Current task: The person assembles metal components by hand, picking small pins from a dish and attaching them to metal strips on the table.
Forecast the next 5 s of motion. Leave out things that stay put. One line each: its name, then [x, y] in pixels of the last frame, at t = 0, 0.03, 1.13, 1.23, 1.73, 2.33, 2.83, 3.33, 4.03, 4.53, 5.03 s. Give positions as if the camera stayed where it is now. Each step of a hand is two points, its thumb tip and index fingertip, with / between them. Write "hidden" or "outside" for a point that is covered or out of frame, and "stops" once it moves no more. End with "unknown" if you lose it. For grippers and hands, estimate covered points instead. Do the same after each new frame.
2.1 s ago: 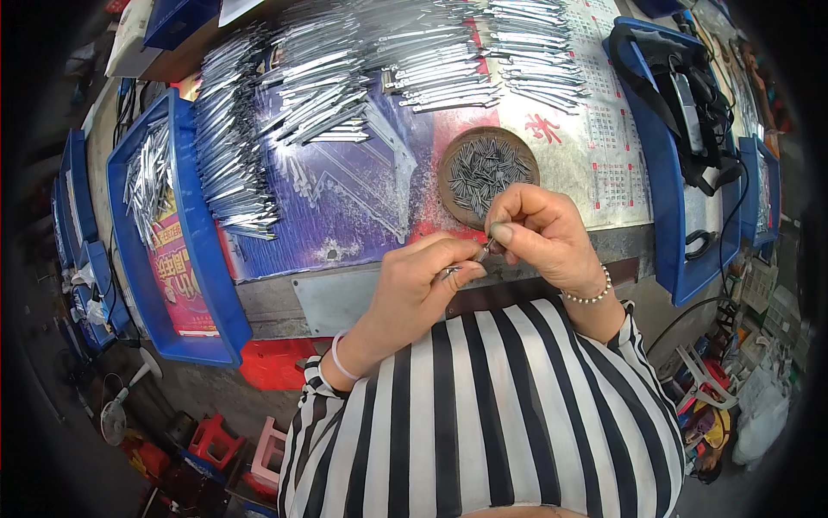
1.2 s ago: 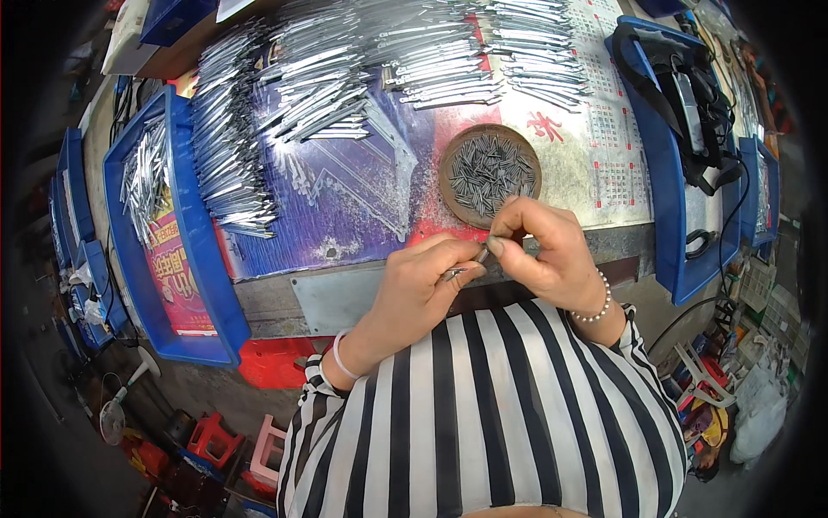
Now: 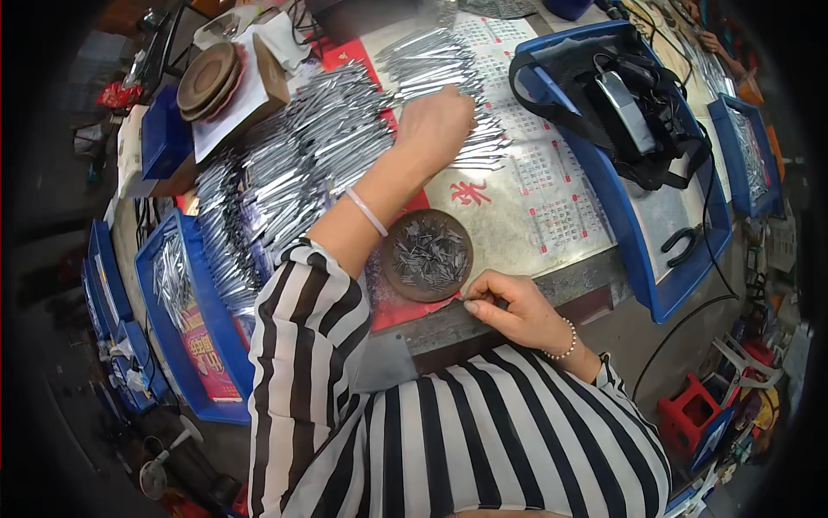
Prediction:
left hand: [473, 121]/[459, 116] [475, 121]/[461, 114] [296, 156]/[308, 132] [162, 218]/[175, 164] [179, 300]/[172, 253] [164, 295]/[154, 241] [128, 287]/[101, 236] [131, 330]/[99, 284] [131, 406]/[86, 376] [121, 464]/[81, 447] [189, 332]/[184, 321]
right hand: [471, 307]/[472, 298] [473, 306]/[475, 297] [463, 308]/[465, 297] [461, 315]/[463, 303] [430, 349]/[429, 337] outside outside unknown

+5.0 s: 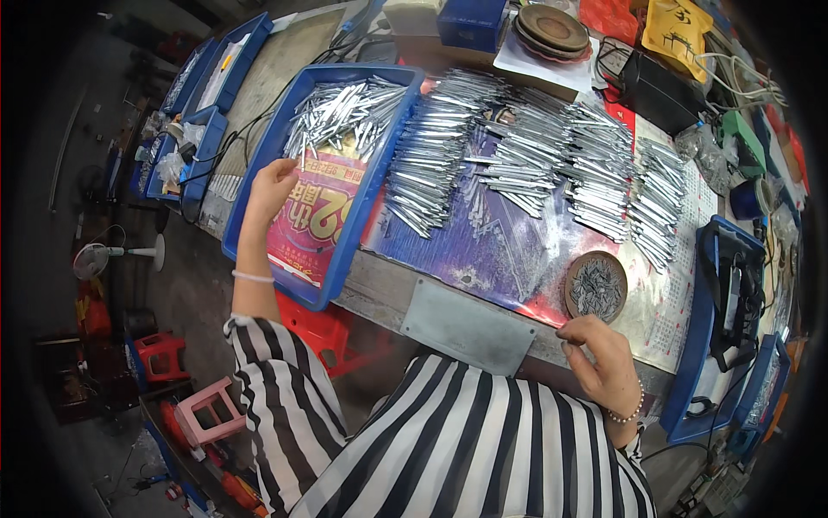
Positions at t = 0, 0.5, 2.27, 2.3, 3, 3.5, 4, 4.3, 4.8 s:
handful of silver metal strips: hidden hidden [259, 160] [255, 161] [500, 259] [520, 267] stops
small bunch of metal strips: hidden hidden hidden hidden hidden hidden hidden [540, 330] [559, 325]
left hand: [296, 173]/[296, 161] [311, 155]/[286, 147] [251, 172]/[249, 167] [247, 176]/[245, 171] [469, 270]/[485, 249] [497, 273]/[508, 249] [525, 312]/[537, 290] [544, 337]/[562, 292] [559, 330]/[571, 307]
right hand: [569, 349]/[568, 335] [562, 354]/[562, 336] [542, 362]/[543, 343] [542, 363]/[542, 344] [549, 375]/[555, 360] [545, 367]/[550, 355] [556, 338]/[556, 319] [556, 340]/[555, 317] [579, 326]/[578, 313]

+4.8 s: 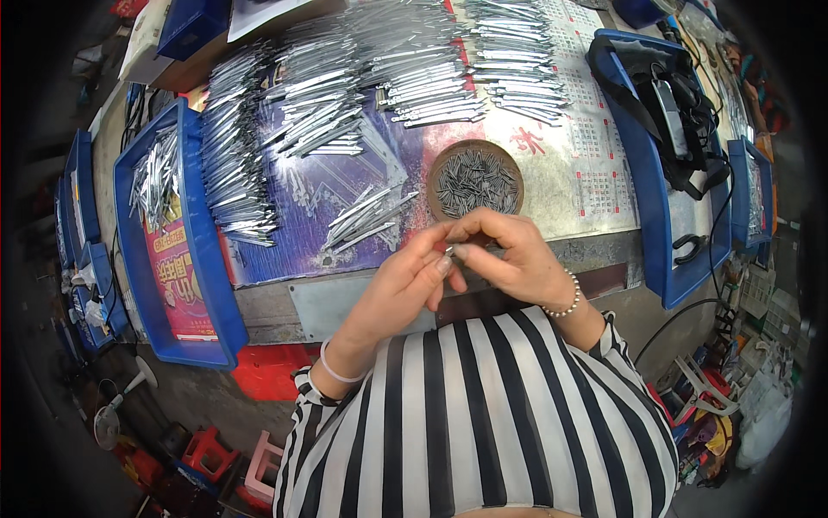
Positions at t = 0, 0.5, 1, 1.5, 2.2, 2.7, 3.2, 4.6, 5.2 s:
small bunch of metal strips: [448, 255] [435, 252] [431, 240] [444, 241] [459, 252] [458, 260] [415, 247] [398, 255] [368, 266]
left hand: [447, 263]/[455, 225] [439, 263]/[451, 241] [434, 249]/[450, 231] [440, 248]/[452, 236] [454, 262]/[458, 252] [455, 266]/[458, 262] [419, 257]/[417, 245] [375, 247]/[374, 221] [366, 251]/[370, 236]
right hand: [467, 248]/[460, 233] [482, 189]/[481, 173] [482, 189]/[488, 183] [481, 191]/[477, 187] [476, 228]/[473, 228] [471, 249]/[473, 248] [475, 248]/[471, 244] [476, 183]/[481, 176] [484, 188]/[483, 180]

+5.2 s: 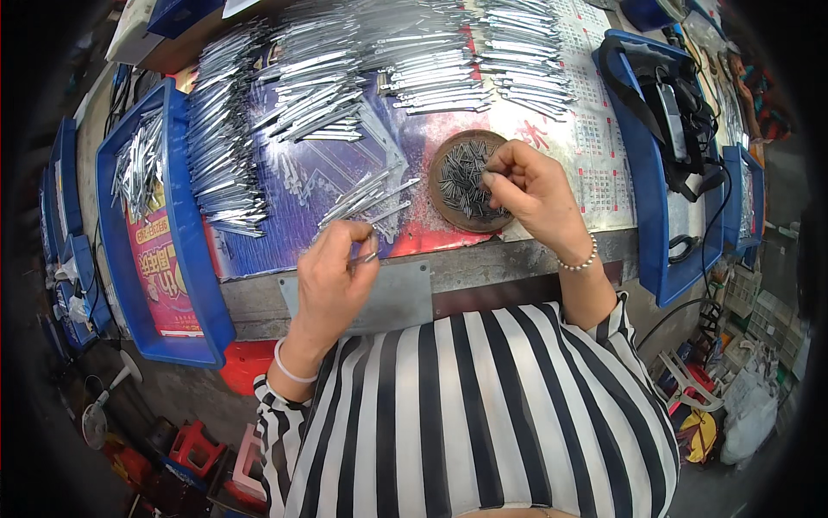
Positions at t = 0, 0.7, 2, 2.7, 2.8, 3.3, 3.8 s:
small bunch of metal strips: [365, 259] [440, 258] [325, 247] [333, 264] [341, 264] [399, 246] [441, 257]
left hand: [363, 243]/[367, 227] [459, 268]/[451, 257] [360, 248]/[359, 246] [350, 260]/[346, 252] [352, 258]/[352, 249] [418, 244]/[416, 232] [466, 260]/[459, 241]
right hand: [488, 181]/[487, 172] [485, 228]/[482, 230] [483, 236]/[477, 225] [495, 191]/[495, 170] [493, 188]/[491, 169] [501, 186]/[503, 179] [493, 217]/[486, 206]

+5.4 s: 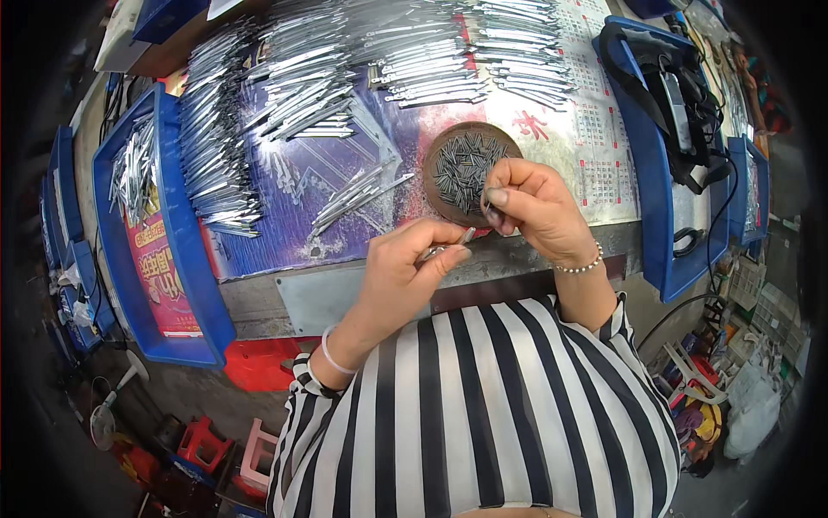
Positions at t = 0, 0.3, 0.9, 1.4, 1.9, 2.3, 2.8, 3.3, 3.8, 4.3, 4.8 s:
small bunch of metal strips: [440, 249] [443, 243] [443, 250] [437, 257] [394, 182] [362, 191] [397, 232] [433, 239] [429, 244] [439, 253] [447, 265]
left hand: [460, 251]/[453, 237] [468, 247]/[463, 233] [466, 249]/[462, 239] [459, 258]/[453, 251] [395, 186]/[384, 176] [374, 197]/[365, 193] [423, 235]/[412, 235] [460, 252]/[455, 238] [451, 248]/[448, 239] [457, 261]/[458, 240] [466, 271]/[463, 257]
right hand: [492, 193]/[492, 199] [484, 205]/[485, 208] [481, 221]/[482, 223] [474, 244]/[480, 244] [494, 219]/[499, 208] [501, 188]/[504, 173] [492, 179]/[493, 169] [490, 206]/[485, 205] [491, 223]/[482, 218] [493, 243]/[491, 228] [492, 247]/[486, 235]

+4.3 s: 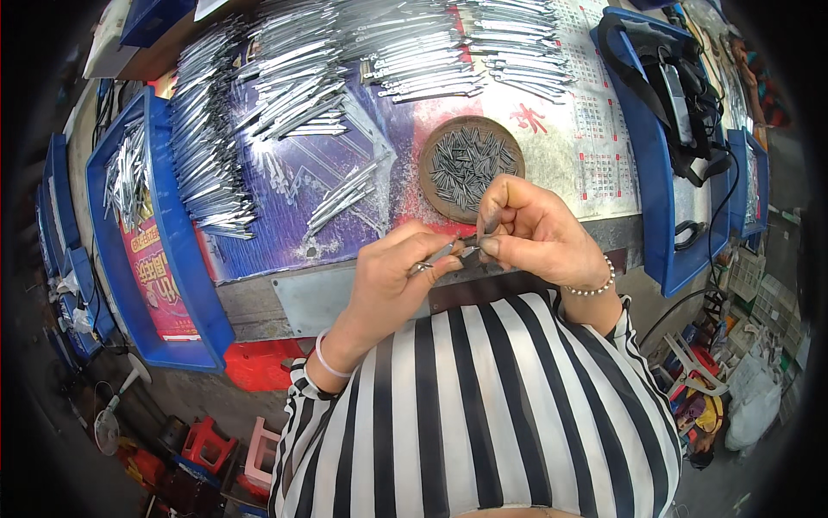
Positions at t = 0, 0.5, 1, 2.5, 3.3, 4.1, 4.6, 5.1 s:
small bunch of metal strips: [437, 258] [446, 270] [446, 259] [455, 261] [426, 117] outside hidden hidden
left hand: [456, 266]/[456, 244] [464, 276]/[462, 261] [462, 267]/[457, 255] [472, 262]/[463, 250] [463, 123]/[469, 142] outside outside [302, 207]/[303, 189]
right hand: [492, 247]/[490, 232] [492, 252]/[485, 239] [487, 250]/[491, 244] [496, 230]/[495, 235] [536, 182]/[526, 196] [517, 230]/[514, 218] [497, 220]/[497, 210] [497, 226]/[500, 215]

